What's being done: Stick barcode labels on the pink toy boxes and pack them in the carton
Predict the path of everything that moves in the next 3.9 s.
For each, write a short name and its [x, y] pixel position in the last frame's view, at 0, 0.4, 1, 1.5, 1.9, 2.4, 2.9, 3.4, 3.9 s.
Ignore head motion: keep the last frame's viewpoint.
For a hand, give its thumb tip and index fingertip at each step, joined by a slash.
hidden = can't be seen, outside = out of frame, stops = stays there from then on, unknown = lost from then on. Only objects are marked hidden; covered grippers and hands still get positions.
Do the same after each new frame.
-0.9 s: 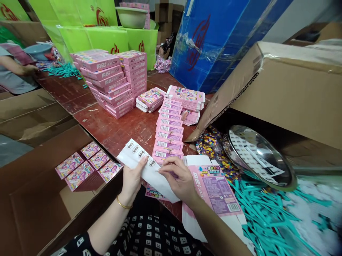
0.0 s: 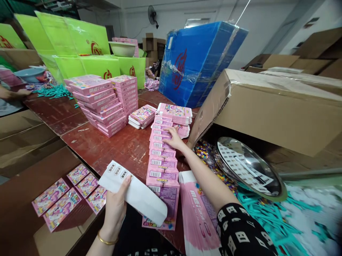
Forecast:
white barcode label sheet: [134, 193] [134, 187] [147, 195] [145, 203] [132, 208] [125, 194] [126, 190] [141, 189] [160, 230]
left hand: [129, 175]/[123, 169] [130, 171]/[124, 165] [138, 174]/[138, 176] [134, 175]/[135, 176] [115, 178]/[116, 176] [114, 171]/[113, 170] [118, 171]/[115, 168] [130, 172]/[131, 173] [142, 195]/[142, 192]
right hand: [163, 140]/[163, 133] [165, 132]/[165, 129] [151, 182]/[148, 184] [153, 181]/[156, 170] [166, 123]/[168, 115] [163, 129]/[160, 123] [163, 125]/[162, 121] [137, 173]/[141, 170] [149, 200]/[147, 193]

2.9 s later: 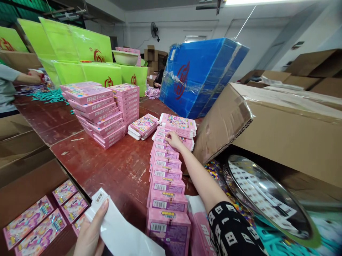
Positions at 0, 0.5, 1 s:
white barcode label sheet: [122, 232] [144, 243] outside
left hand: [112, 205]/[109, 196] [129, 213]/[130, 210] outside/[146, 255]
right hand: [166, 138]/[165, 134] [139, 219]/[144, 210] outside

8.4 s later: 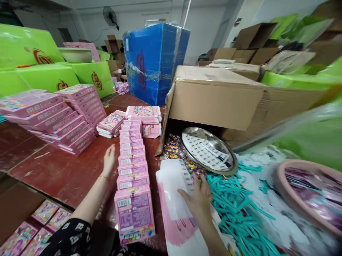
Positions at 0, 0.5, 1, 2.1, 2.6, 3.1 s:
white barcode label sheet: [175, 188] [171, 180] stops
row of pink toy boxes: [133, 168] [132, 174] [132, 182] [131, 195] [133, 191] [138, 192]

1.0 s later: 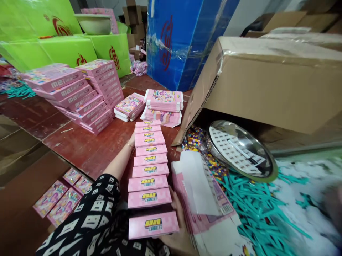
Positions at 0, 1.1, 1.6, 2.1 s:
row of pink toy boxes: [150, 169] [150, 183] [151, 178] [153, 178]
right hand: [154, 234]/[175, 190] [157, 161]/[153, 160] [158, 156]/[151, 156] [178, 169]/[173, 164]

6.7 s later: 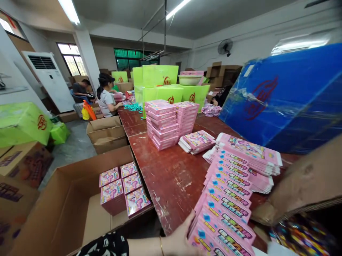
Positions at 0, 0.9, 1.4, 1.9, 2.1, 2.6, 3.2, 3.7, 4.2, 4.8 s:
white barcode label sheet: outside outside outside outside outside [234, 242] [217, 218] [209, 209] [172, 183] [168, 181]
row of pink toy boxes: [227, 203] [228, 215] [229, 211] stops
left hand: outside/[197, 209] outside outside [244, 237]/[227, 238] [237, 232]/[227, 226] [231, 247]/[241, 241] [250, 246]/[230, 225] [234, 228]/[220, 212] [197, 196]/[186, 185] [187, 191]/[178, 181]

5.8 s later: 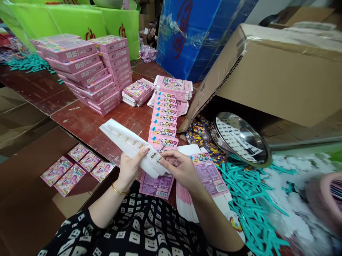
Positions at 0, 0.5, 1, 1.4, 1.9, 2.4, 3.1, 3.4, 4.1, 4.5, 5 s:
white barcode label sheet: [135, 148] [135, 148] [130, 145] [117, 147] [115, 145] [117, 146] [142, 154] [139, 153] [131, 151] [125, 160] [127, 152]
left hand: [147, 148]/[144, 146] [148, 148]/[144, 145] [147, 146]/[144, 144] [130, 143]/[125, 141] [126, 141]/[121, 138] [128, 141]/[124, 139] [144, 141]/[140, 143] [139, 141]/[135, 141] [136, 142]/[133, 142] [121, 136]/[121, 137] [123, 132]/[123, 134]
right hand: [159, 160]/[160, 157] [163, 157]/[161, 157] [159, 158]/[164, 144] [167, 135]/[166, 123] [166, 127]/[167, 126] [166, 120]/[169, 116] [151, 151]/[154, 158] [153, 152]/[156, 156] [144, 151]/[147, 134] [166, 117]/[169, 109] [167, 113]/[168, 111]

